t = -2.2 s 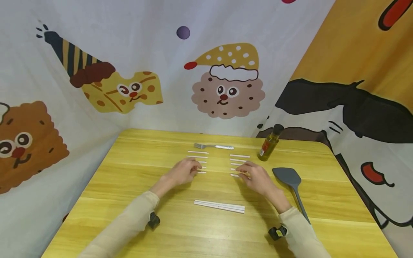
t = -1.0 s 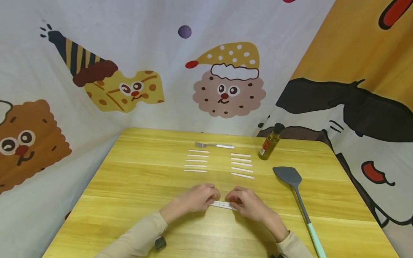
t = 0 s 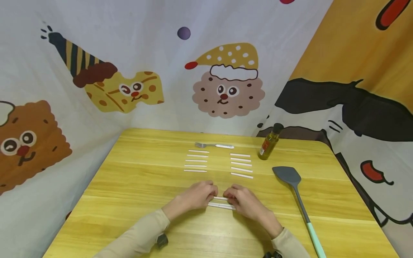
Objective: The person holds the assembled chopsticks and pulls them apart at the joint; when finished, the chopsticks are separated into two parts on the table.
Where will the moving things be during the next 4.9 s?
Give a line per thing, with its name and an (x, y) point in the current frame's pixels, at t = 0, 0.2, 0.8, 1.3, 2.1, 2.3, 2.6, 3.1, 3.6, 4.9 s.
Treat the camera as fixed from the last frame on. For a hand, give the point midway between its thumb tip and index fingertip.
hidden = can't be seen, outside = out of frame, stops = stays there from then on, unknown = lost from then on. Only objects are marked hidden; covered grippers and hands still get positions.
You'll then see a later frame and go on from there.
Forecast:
white chopstick tip half: (210, 197) (210, 195) (209, 192) (174, 169) (195, 176) stops
white chopstick handle half: (231, 199) (231, 197) (231, 194) (264, 187) (246, 182) (244, 181) stops
left hand: (216, 198) (217, 197) (214, 194) (180, 169) (198, 176) (200, 177) (200, 178) (200, 178) (200, 178) (214, 205)
right hand: (227, 200) (228, 198) (228, 195) (264, 189) (246, 182) (244, 181) (242, 181) (241, 181) (242, 181) (225, 206)

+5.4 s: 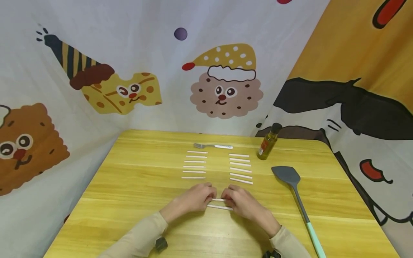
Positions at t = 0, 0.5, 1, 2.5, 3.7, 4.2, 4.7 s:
white chopstick tip half: (208, 199) (208, 191) (204, 189) (140, 157) (194, 183) stops
white chopstick handle half: (230, 201) (228, 196) (225, 193) (280, 190) (242, 186) stops
left hand: (213, 200) (214, 196) (210, 190) (148, 160) (198, 183) (199, 186) (200, 186)
right hand: (225, 202) (223, 197) (221, 194) (275, 191) (239, 186) stops

